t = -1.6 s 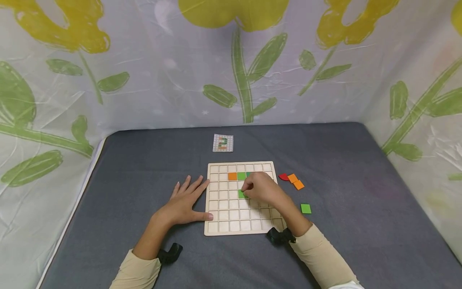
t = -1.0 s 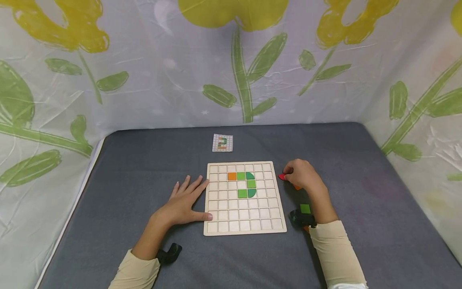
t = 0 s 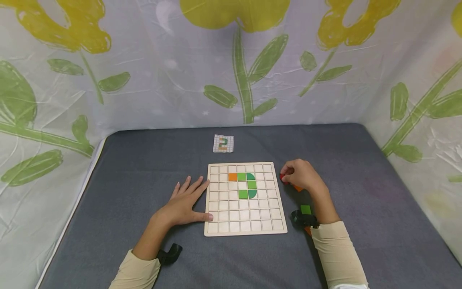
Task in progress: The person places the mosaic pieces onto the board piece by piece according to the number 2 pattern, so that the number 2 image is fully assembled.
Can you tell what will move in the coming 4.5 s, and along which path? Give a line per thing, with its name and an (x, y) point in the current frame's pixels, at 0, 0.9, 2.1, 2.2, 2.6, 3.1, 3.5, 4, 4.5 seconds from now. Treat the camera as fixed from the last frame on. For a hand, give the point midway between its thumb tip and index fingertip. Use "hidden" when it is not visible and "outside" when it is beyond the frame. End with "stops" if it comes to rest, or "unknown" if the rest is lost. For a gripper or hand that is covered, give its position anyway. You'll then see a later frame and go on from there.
red quarter-circle tile: (282, 177) (280, 177) (257, 187) (254, 188) (244, 192) (235, 194) stops
right hand: (278, 178) (275, 176) (255, 184) (253, 185) (242, 189) (233, 191) (232, 192) (232, 197) (292, 204)

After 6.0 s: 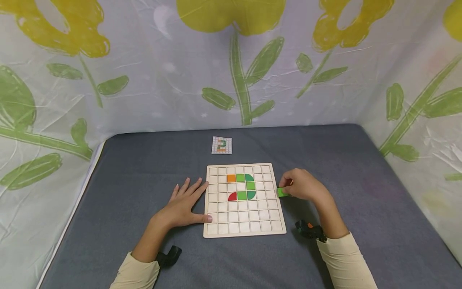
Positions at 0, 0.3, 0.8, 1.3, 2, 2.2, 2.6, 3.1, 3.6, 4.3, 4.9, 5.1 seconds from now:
green square tile: (282, 192) (275, 193) (260, 198) (246, 201) (234, 202) (233, 202) stops
orange square tile: (291, 180) (291, 180) (291, 180) (291, 180) (291, 180) (291, 180) (291, 180) (291, 180) (289, 181) (283, 184) stops
right hand: (277, 190) (272, 191) (257, 196) (245, 200) (233, 200) (230, 200) (230, 204) (247, 201) (283, 181) (279, 185) stops

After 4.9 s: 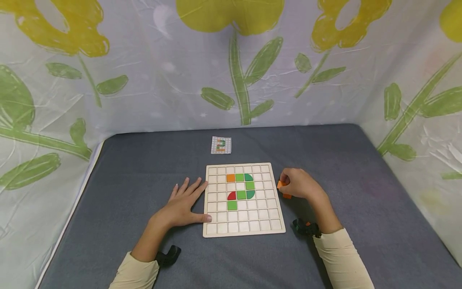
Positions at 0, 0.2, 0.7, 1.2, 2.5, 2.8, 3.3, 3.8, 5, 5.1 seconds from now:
orange square tile: (281, 185) (280, 185) (275, 187) (266, 194) (232, 215) stops
right hand: (276, 186) (276, 186) (269, 189) (262, 197) (229, 216) (233, 220) (280, 196) stops

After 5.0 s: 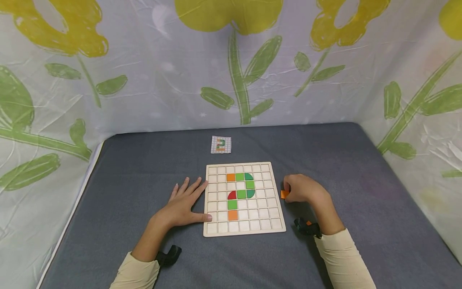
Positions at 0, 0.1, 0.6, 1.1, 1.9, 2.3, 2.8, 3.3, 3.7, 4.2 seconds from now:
orange square tile: (285, 194) (285, 194) (278, 197) (259, 207) (244, 214) stops
orange square tile: (309, 223) (309, 223) (309, 223) (309, 223) (309, 223) (302, 214) (294, 203) (287, 193) (285, 191) (272, 199)
right hand: (283, 196) (284, 196) (276, 198) (256, 209) (246, 215) (271, 216) (300, 225) (280, 196) (277, 194) (265, 201)

